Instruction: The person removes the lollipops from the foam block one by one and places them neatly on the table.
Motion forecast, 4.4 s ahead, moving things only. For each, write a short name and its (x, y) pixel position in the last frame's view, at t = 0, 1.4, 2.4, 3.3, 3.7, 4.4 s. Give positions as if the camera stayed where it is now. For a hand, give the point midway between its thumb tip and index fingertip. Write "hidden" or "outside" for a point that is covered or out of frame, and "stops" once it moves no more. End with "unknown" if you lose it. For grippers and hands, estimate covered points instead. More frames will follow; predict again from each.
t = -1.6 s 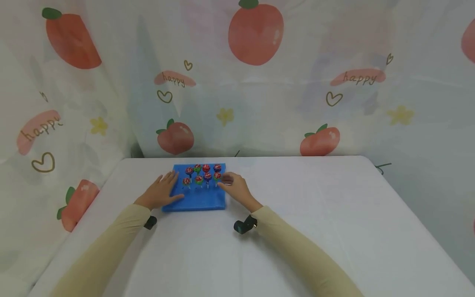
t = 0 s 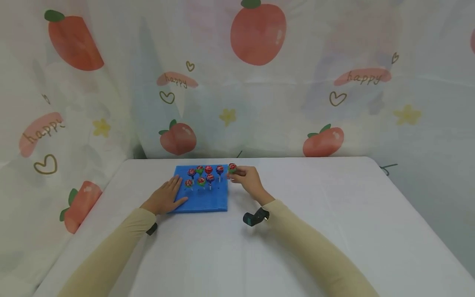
green lollipop: (232, 167) (264, 184) (262, 192) stops
right hand: (238, 172) (278, 185) (277, 191) (288, 186) (279, 177) (243, 171)

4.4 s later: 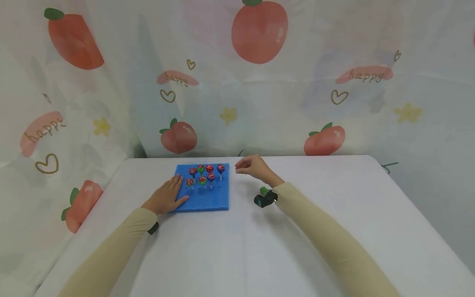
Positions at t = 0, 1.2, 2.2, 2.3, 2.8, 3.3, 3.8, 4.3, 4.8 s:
purple lollipop: (221, 168) (221, 169) (219, 167) (218, 166) (221, 158) (227, 153) (234, 157) (245, 161) (256, 173)
right hand: (245, 170) (228, 173) (227, 173) (227, 172) (229, 164) (238, 160) (248, 162) (261, 164) (271, 168)

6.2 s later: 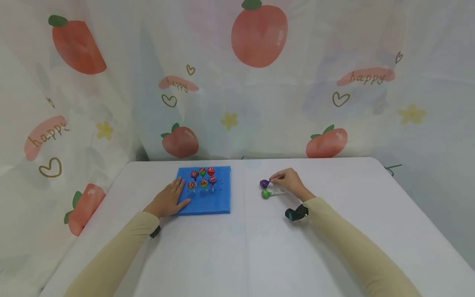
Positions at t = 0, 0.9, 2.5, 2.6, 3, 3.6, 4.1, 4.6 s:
right hand: (279, 180) (283, 181) (287, 179) (286, 179) (289, 182) stops

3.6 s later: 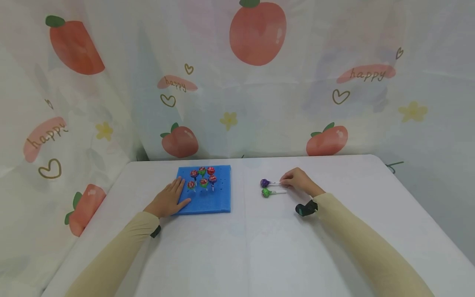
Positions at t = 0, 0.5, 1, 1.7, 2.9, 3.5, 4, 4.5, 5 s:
purple lollipop: (212, 179) (212, 179) (212, 179) (212, 179) (212, 179) (213, 179) (214, 178) (220, 171) (237, 161)
right hand: (289, 182) (289, 182) (290, 181) (266, 167) (222, 183) (219, 185) (220, 183) (225, 176) (243, 166)

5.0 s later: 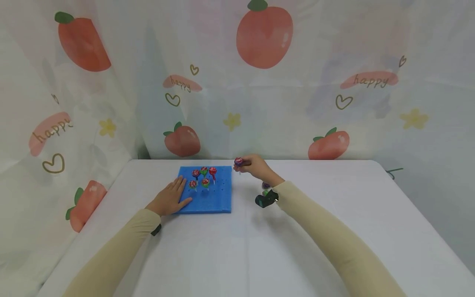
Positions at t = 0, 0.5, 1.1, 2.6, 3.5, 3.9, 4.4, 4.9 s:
purple lollipop: (239, 162) (256, 160) (265, 170) (267, 177) stops
right hand: (245, 167) (266, 166) (279, 170) (285, 175) (280, 161) (254, 159) (233, 166) (224, 173)

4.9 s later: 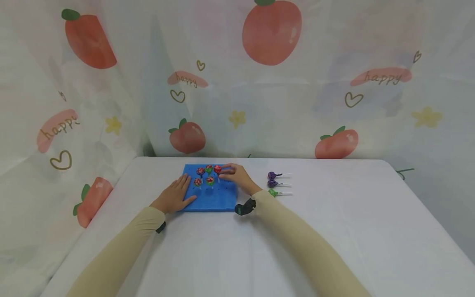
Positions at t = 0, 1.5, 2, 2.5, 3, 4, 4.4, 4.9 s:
red lollipop: (217, 169) (224, 162) (239, 166) (248, 180) (258, 197) (273, 205) stops
right hand: (229, 172) (231, 169) (247, 172) (261, 186) (273, 195) (287, 203) (290, 203) (296, 203)

